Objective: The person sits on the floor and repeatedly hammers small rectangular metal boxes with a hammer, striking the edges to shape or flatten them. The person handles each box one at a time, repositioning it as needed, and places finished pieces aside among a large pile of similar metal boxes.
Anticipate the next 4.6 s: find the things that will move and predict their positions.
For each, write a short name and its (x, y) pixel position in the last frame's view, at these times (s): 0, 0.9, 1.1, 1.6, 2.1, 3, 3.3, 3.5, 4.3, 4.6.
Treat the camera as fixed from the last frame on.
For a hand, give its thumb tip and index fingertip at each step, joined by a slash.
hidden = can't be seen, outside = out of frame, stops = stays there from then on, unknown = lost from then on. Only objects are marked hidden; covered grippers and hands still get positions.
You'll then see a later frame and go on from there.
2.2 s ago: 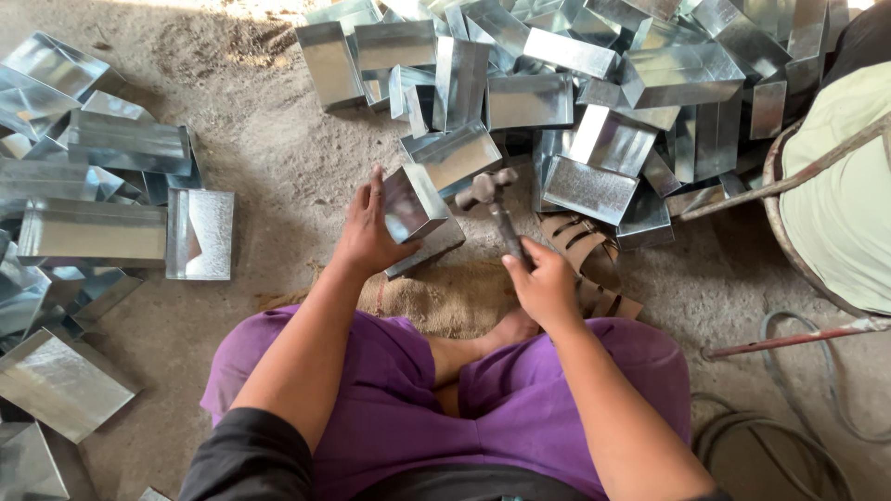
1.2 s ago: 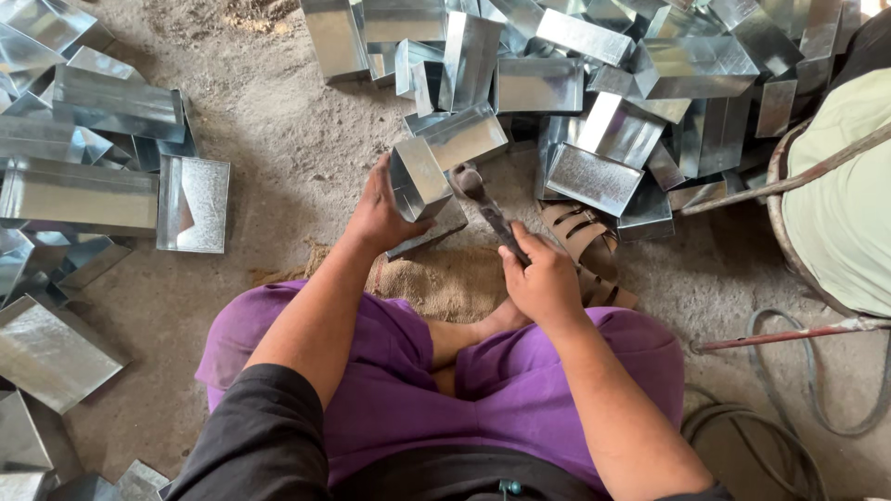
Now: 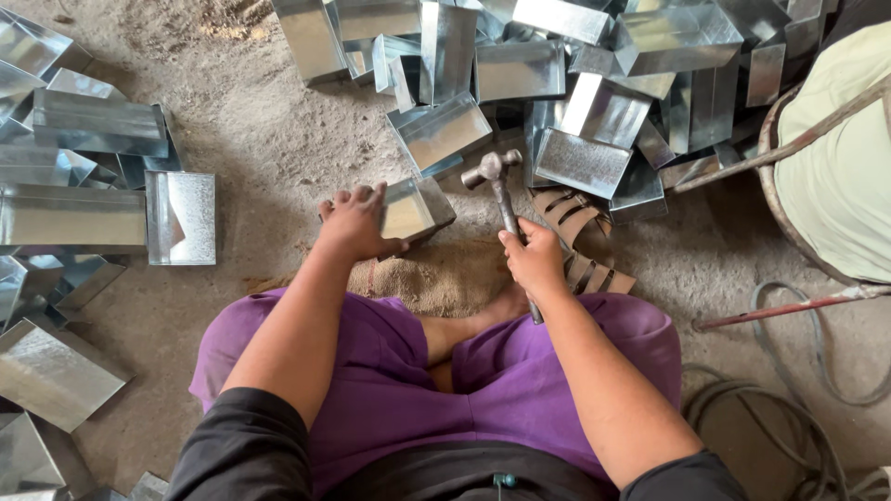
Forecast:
ball-peen hammer: (507, 212) (491, 200) (458, 219) (469, 231) (469, 256) (476, 204) (454, 225) (457, 226) (449, 244) (445, 252)
rectangular sheet-metal box: (390, 216) (386, 193) (387, 197) (387, 195) (387, 197) (360, 237) (364, 237) (362, 239) (589, 8) (655, 4)
left hand: (409, 251)/(377, 179) (352, 202)/(354, 195) (354, 202)/(355, 195) (357, 199)/(355, 198) (361, 200)/(355, 188) (349, 249)/(331, 235) (351, 249)/(331, 235) (343, 242)/(329, 249) outside/(569, 1) (584, 220)/(573, 187)
right hand: (500, 233)/(500, 232) (494, 237)/(501, 217) (465, 248)/(464, 227) (476, 257)/(482, 238) (464, 266)/(461, 259) (487, 239)/(494, 215) (471, 250)/(467, 223) (470, 265)/(472, 243) (461, 269)/(461, 251) (461, 275)/(458, 257)

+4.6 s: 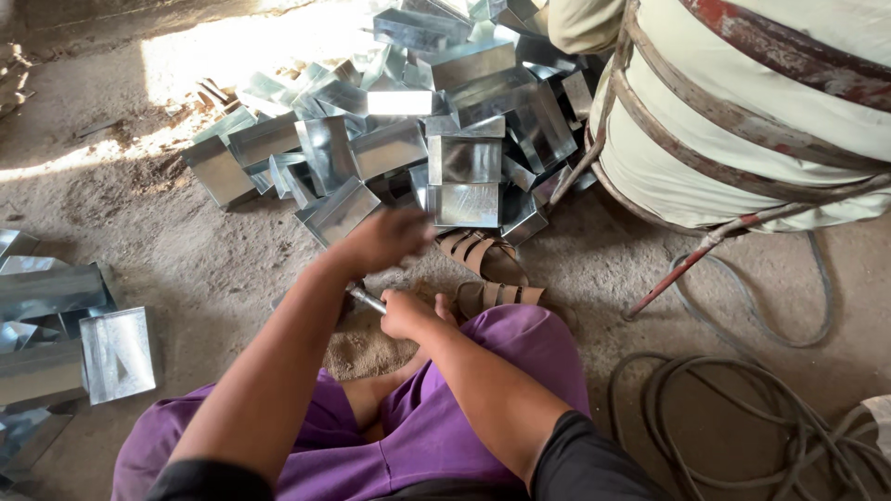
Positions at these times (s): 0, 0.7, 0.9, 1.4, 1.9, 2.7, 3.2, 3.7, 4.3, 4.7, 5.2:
ball-peen hammer: (370, 301) (398, 283) (399, 275) (401, 283) (392, 271) (370, 243) (396, 246) (411, 251) stops
rectangular sheet-metal box: hidden outside outside outside (197, 278) (275, 265) (272, 263) (257, 286) (250, 246) stops
dark iron anvil block: (329, 275) (329, 275) (329, 275) (329, 275) (329, 275) (329, 275) (329, 275) (329, 275) (331, 256) (340, 259) (325, 248)
left hand: (434, 236)/(433, 215) outside outside outside (226, 309)/(226, 300) (313, 302)/(285, 239) (316, 267)/(258, 234) (310, 268)/(257, 275) (321, 291)/(306, 238) (321, 280)/(336, 233) (322, 291)/(306, 244)
right hand: (388, 318)/(385, 302) (393, 303)/(411, 298) (393, 294)/(399, 285) (394, 296)/(396, 283) (390, 281)/(392, 277) (363, 254)/(365, 248) (384, 252)/(389, 255) (393, 243)/(400, 244) (393, 238)/(400, 246) (390, 241)/(396, 247) (390, 245)/(396, 251)

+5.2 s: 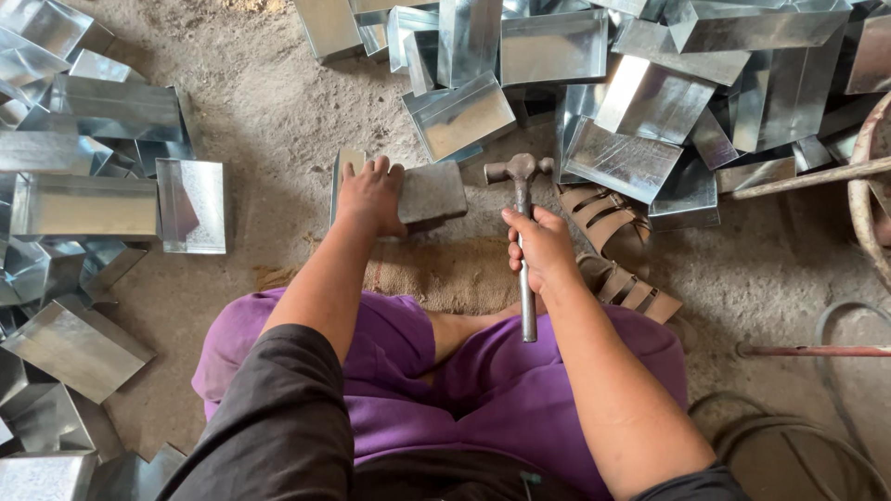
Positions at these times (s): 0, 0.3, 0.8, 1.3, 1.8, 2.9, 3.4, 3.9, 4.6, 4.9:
ball-peen hammer: (525, 230) (525, 231) (524, 231) (512, 238) (500, 233) (507, 214) (549, 209) (492, 212) (529, 236) (545, 227)
rectangular sheet-metal box: (349, 189) (349, 189) (349, 189) (349, 189) (352, 194) (370, 209) (356, 228) (367, 235) (394, 220) (390, 196)
left hand: (404, 236)/(396, 171) (405, 232)/(404, 158) (401, 229)/(405, 156) (404, 239)/(398, 166) (351, 203)/(338, 198) (420, 244)/(391, 156) (395, 197)/(353, 168) (399, 212)/(359, 170) (396, 184)/(392, 183) (402, 184)/(397, 153)
right hand: (505, 213)/(509, 220) (505, 215)/(509, 224) (505, 215)/(508, 224) (490, 222)/(497, 230) (478, 221)/(490, 234) (498, 226)/(505, 212) (545, 214)/(538, 204) (491, 218)/(490, 221) (517, 220)/(516, 228) (526, 228)/(534, 216)

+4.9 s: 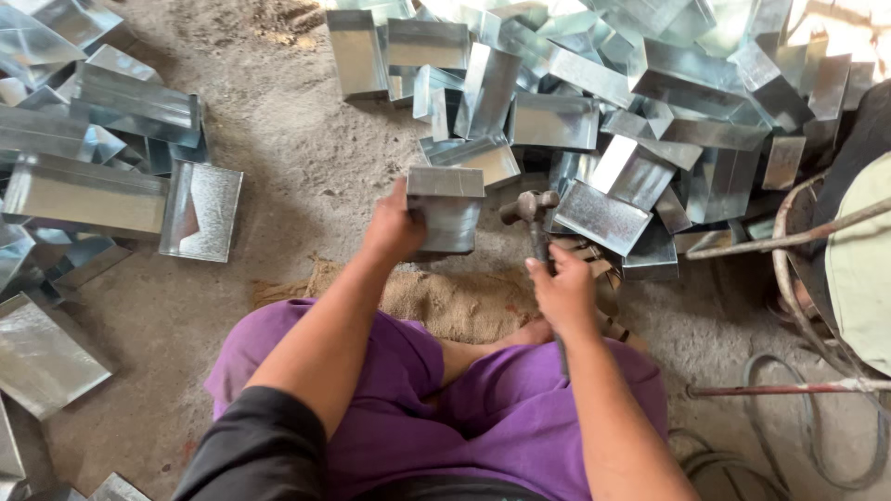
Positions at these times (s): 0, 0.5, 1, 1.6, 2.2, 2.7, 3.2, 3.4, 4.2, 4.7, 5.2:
ball-peen hammer: (543, 259) (600, 180) (559, 189) (498, 228) (517, 232) (523, 210) (504, 233) (508, 238) (516, 232) (614, 211) (507, 246)
rectangular sheet-metal box: (444, 209) (460, 217) (398, 205) (398, 205) (395, 223) (404, 226) (403, 230) (404, 229) (420, 219) (438, 195) (440, 189)
left hand: (415, 209)/(414, 182) (428, 222)/(422, 192) (405, 207)/(425, 192) (421, 219)/(426, 196) (409, 201)/(419, 194) (427, 227)/(415, 180) (430, 224)/(408, 179) (425, 228)/(406, 183) (426, 275)/(434, 198) (456, 245)/(410, 153) (456, 246)/(411, 159)
right hand: (528, 257)/(534, 248) (554, 200)/(554, 193) (550, 214)/(563, 184) (490, 239)/(499, 217) (509, 237)/(518, 220) (513, 232)/(522, 220) (495, 235)/(506, 220) (500, 231)/(511, 219) (512, 226)/(521, 216) (609, 228)/(612, 216) (507, 259)/(514, 244)

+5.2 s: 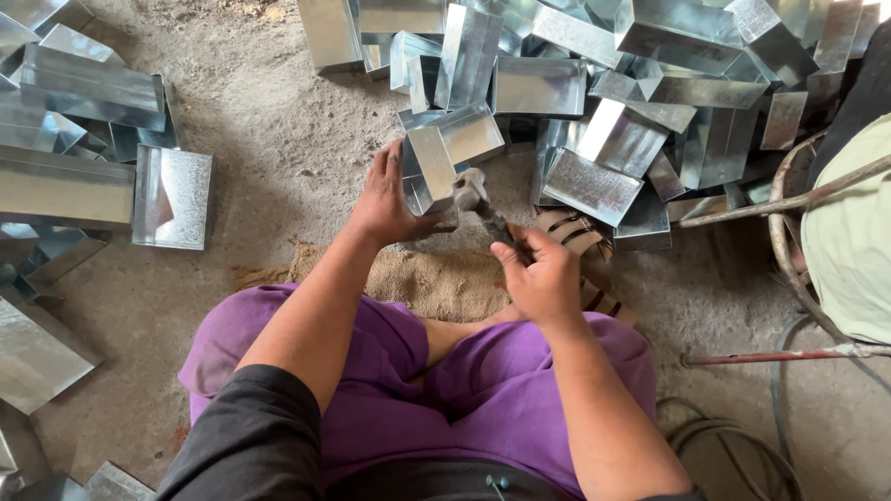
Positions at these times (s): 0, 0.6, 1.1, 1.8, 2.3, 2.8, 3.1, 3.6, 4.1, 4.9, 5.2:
ball-peen hammer: (497, 230) (568, 199) (498, 224) (511, 236) (510, 229) (583, 190) (484, 218) (569, 195) (434, 175) (474, 212) (486, 215)
rectangular sheet-metal box: (426, 170) (372, 222) (389, 218) (385, 208) (372, 197) (376, 201) (379, 201) (436, 197) (425, 200) (374, 200) (383, 195)
left hand: (445, 229)/(394, 137) (401, 203)/(346, 162) (414, 232)/(372, 149) (377, 228)/(369, 160) (387, 191)/(403, 171) (397, 198)/(401, 181) (399, 199)/(407, 181) (401, 191)/(396, 167) (400, 193)/(400, 167) (406, 210)/(413, 181) (398, 189)/(393, 167)
right hand: (496, 243)/(504, 227) (570, 218)/(562, 213) (499, 219)/(495, 227) (507, 219)/(508, 230) (501, 217)/(504, 223) (567, 221)/(569, 212) (478, 224)/(486, 217) (568, 218)/(563, 207) (439, 190)/(445, 181) (477, 223)/(484, 217) (488, 223)/(494, 220)

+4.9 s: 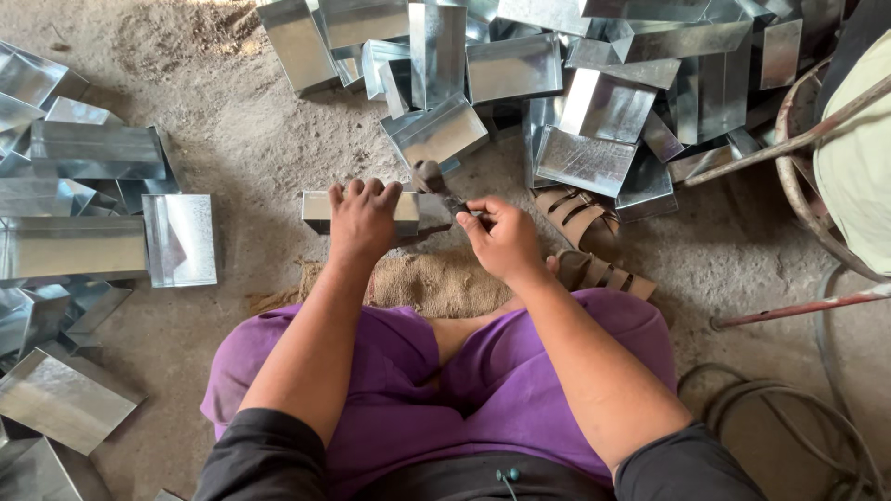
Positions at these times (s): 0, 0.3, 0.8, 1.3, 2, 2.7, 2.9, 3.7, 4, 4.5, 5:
ball-peen hammer: (454, 206) (468, 207) (487, 196) (467, 214) (448, 205) (450, 258) (475, 305) (469, 255) (484, 233) (455, 251) (455, 251)
rectangular sheet-metal box: (361, 213) (370, 206) (371, 210) (381, 216) (358, 232) (370, 237) (446, 276) hidden hidden hidden hidden
rectangular sheet-metal box: (67, 399) (67, 399) (67, 399) (67, 399) (67, 399) (67, 399) (67, 399) (67, 399) (67, 399) (55, 393) (166, 423)
left hand: (393, 217)/(394, 188) (383, 197)/(374, 177) (411, 246)/(371, 168) (403, 258)/(366, 175) (369, 218)/(334, 198) (389, 296)/(350, 191) (448, 334)/(468, 219) (306, 365)/(264, 329) (224, 396)/(191, 385) (183, 408)/(108, 399) (201, 410)/(195, 407)
right hand: (459, 217)/(466, 209) (470, 214)/(477, 210) (489, 216)/(497, 211) (469, 225)/(474, 214) (447, 218)/(449, 216) (436, 265)/(442, 258) (435, 270)/(434, 253) (472, 277)/(462, 247) (490, 263)/(475, 222) (487, 219)/(484, 184) (397, 299)/(394, 266)

